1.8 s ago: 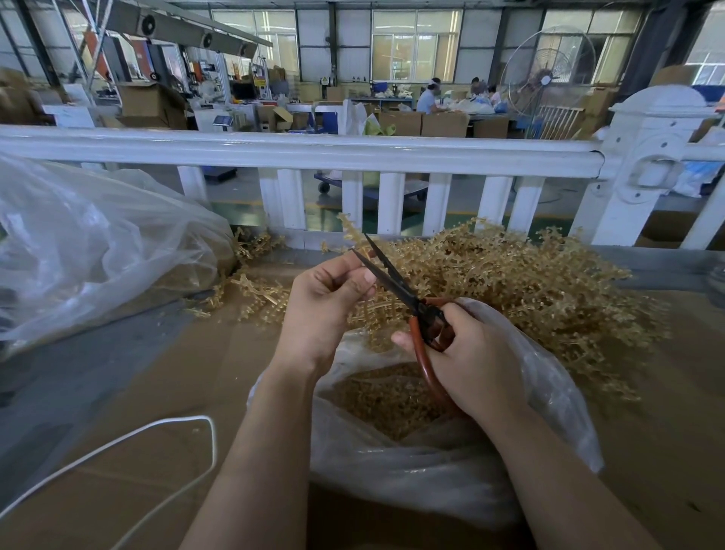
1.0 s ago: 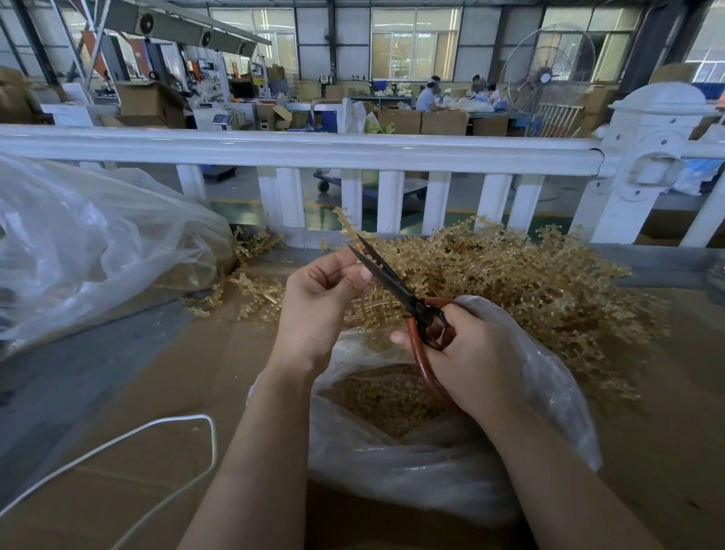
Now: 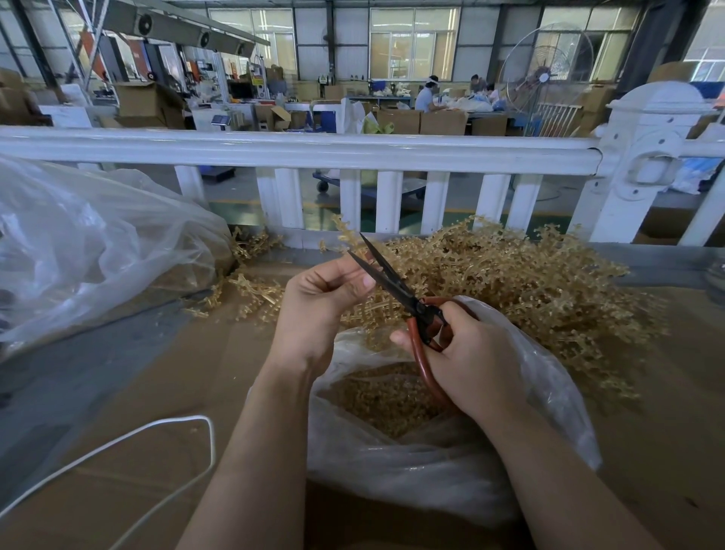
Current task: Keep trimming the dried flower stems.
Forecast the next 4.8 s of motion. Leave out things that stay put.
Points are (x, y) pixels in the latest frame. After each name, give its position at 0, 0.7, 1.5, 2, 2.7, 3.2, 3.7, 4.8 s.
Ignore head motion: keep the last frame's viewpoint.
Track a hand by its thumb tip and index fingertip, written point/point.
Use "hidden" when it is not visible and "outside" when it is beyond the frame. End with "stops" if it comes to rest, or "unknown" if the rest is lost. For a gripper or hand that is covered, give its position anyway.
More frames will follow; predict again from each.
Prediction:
red-handled scissors: (420, 310) (426, 307) (453, 288) (468, 276) (456, 280) (431, 292) (421, 308) (420, 308)
golden dried flower sprig: (364, 256) (366, 255) (394, 298) (410, 301) (415, 288) (380, 263) (374, 261) (373, 260)
left hand: (375, 283)/(378, 261) (374, 285)/(376, 263) (356, 303)/(386, 279) (375, 297)/(404, 276) (411, 299)/(376, 275) (386, 279)/(389, 287) (374, 279)/(378, 267) (373, 277)/(371, 264)
right hand: (394, 334)/(424, 333) (399, 330)/(424, 329) (434, 287)/(420, 320) (411, 305)/(434, 307) (408, 311)/(428, 314) (399, 315)/(423, 322) (394, 334)/(425, 324) (397, 332)/(431, 340)

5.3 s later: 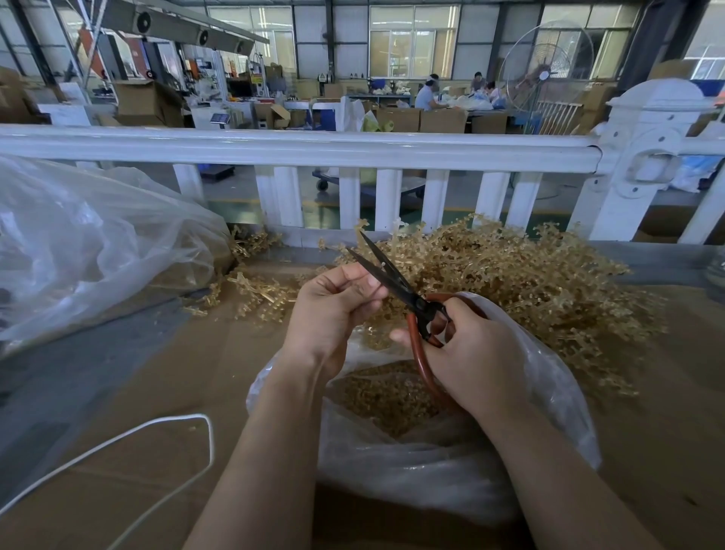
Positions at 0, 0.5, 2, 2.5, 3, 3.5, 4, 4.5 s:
red-handled scissors: (419, 305) (420, 306) (420, 301) (419, 303) (420, 305) (439, 288) (427, 292) (418, 302)
golden dried flower sprig: (375, 261) (375, 261) (381, 266) (382, 265) (382, 263) (401, 290) (397, 287) (385, 284)
left hand: (376, 283)/(378, 277) (378, 281)/(382, 273) (376, 275)/(382, 284) (375, 273)/(387, 274) (376, 270)/(385, 278) (409, 296)/(405, 298) (400, 291)/(403, 298) (378, 281)/(384, 289)
right hand: (397, 333)/(433, 333) (395, 332)/(437, 342) (393, 328)/(423, 319) (396, 328)/(433, 332) (394, 328)/(434, 338) (414, 305)/(425, 320) (404, 312)/(419, 321) (391, 330)/(433, 324)

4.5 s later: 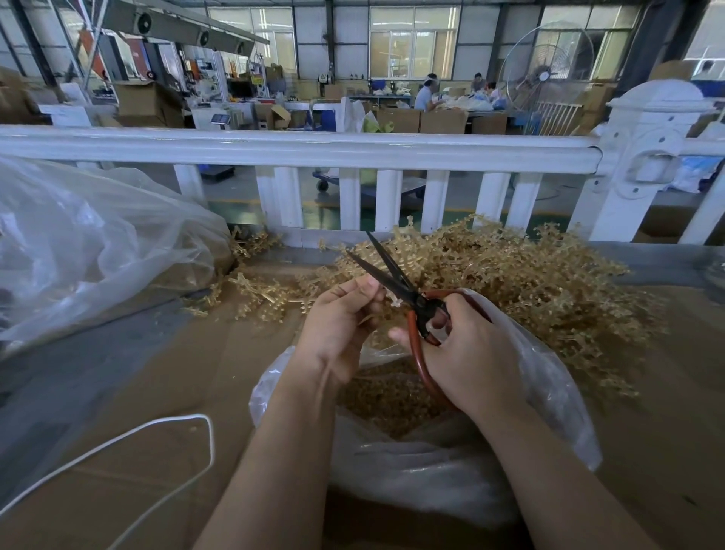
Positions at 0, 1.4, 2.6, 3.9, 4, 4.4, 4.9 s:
left hand: (379, 282)/(384, 290) (377, 279)/(376, 286) (396, 292)/(398, 296) (381, 291)/(384, 287) (382, 290)/(385, 286) (380, 289)/(381, 285) (375, 292)/(384, 287)
right hand: (392, 331)/(433, 324) (392, 334)/(433, 340) (405, 322)/(416, 339) (393, 333)/(432, 335) (394, 331)/(432, 334) (396, 333)/(425, 332) (396, 332)/(427, 327)

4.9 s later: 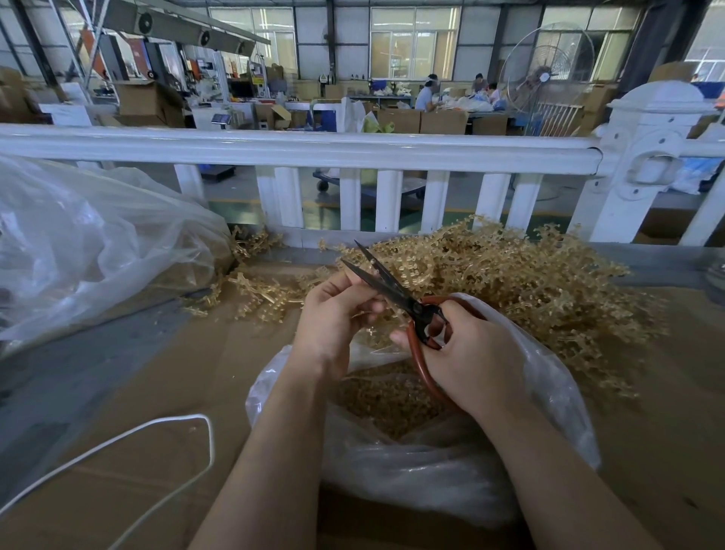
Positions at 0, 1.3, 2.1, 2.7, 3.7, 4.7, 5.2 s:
red-handled scissors: (417, 311) (421, 310) (423, 305) (424, 307) (423, 305) (447, 289) (462, 286)
golden dried flower sprig: (393, 284) (400, 288) (404, 286) (405, 287) (403, 285) (390, 273) (405, 293)
left hand: (376, 292)/(385, 287) (371, 275)/(382, 280) (377, 280)/(388, 277) (378, 280)/(387, 276) (376, 279)/(382, 276) (355, 281)/(361, 272) (397, 302)/(379, 289)
right hand: (396, 333)/(427, 328) (399, 331)/(432, 335) (396, 329)/(429, 323) (399, 328)/(430, 327) (398, 330)/(434, 334) (431, 303)/(437, 322) (436, 294)/(444, 332)

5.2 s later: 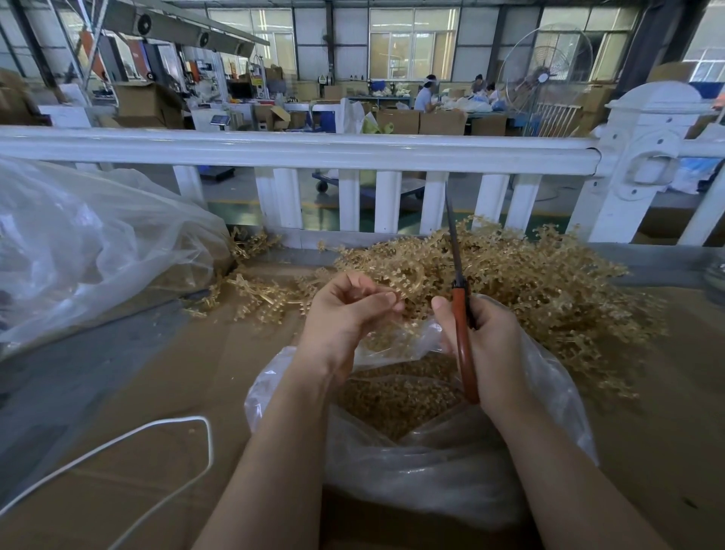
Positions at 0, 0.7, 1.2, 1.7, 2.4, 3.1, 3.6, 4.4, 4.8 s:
red-handled scissors: (460, 287) (451, 286) (452, 286) (460, 282) (458, 284) (448, 287) (422, 303) stops
golden dried flower sprig: (403, 294) (413, 298) (411, 292) (411, 302) (409, 295) (376, 263) (353, 247) stops
left hand: (396, 303)/(377, 290) (402, 307)/(404, 301) (402, 300)/(395, 286) (407, 310)/(406, 313) (416, 313)/(399, 298) (391, 281)/(393, 285) (376, 272)/(373, 262) stops
right hand: (434, 295)/(442, 333) (416, 307)/(416, 312) (420, 312)/(417, 313) (423, 309)/(423, 304) (415, 308)/(420, 311) (410, 312)/(425, 312) (393, 328)/(423, 321) (393, 329)/(432, 337) (392, 330)/(437, 344)

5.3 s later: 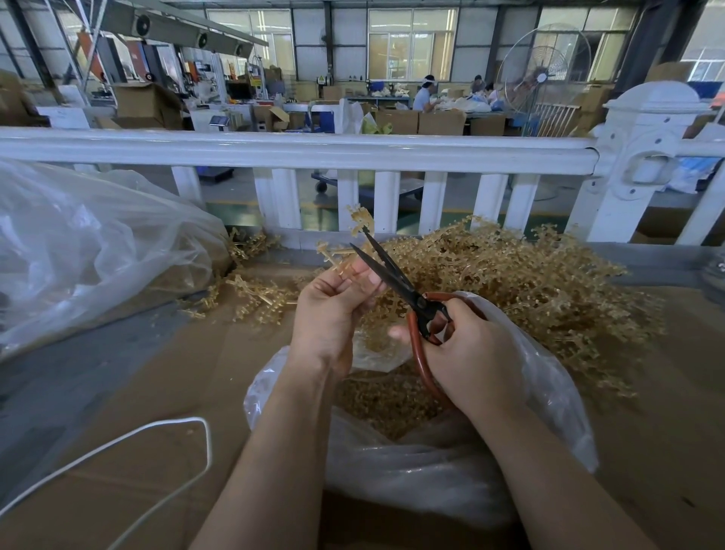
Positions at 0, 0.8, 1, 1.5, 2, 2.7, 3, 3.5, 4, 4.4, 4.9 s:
red-handled scissors: (419, 305) (419, 304) (420, 304) (423, 303) (422, 304) (419, 306) (424, 304) (419, 308) (406, 324) (439, 291) (468, 284)
golden dried flower sprig: (352, 247) (350, 248) (351, 248) (356, 246) (355, 247) (348, 255) (361, 255) (360, 256) (282, 247) (382, 276) (416, 289)
left hand: (380, 278)/(378, 265) (380, 281)/(379, 265) (379, 281)/(379, 265) (383, 283)/(376, 262) (383, 283)/(381, 265) (380, 284)/(374, 272) (386, 288)/(377, 272) (380, 289)/(377, 273) (333, 264)/(323, 256) (400, 315)/(391, 302) (423, 347)/(418, 320)
right hand: (393, 328)/(434, 335) (393, 330)/(439, 342) (393, 328)/(438, 342) (395, 325)/(436, 334) (394, 328)/(436, 342) (395, 327)/(429, 339) (403, 320)/(417, 345) (399, 325)/(413, 347) (394, 342)/(404, 356) (416, 307)/(426, 333) (448, 292)/(444, 329)

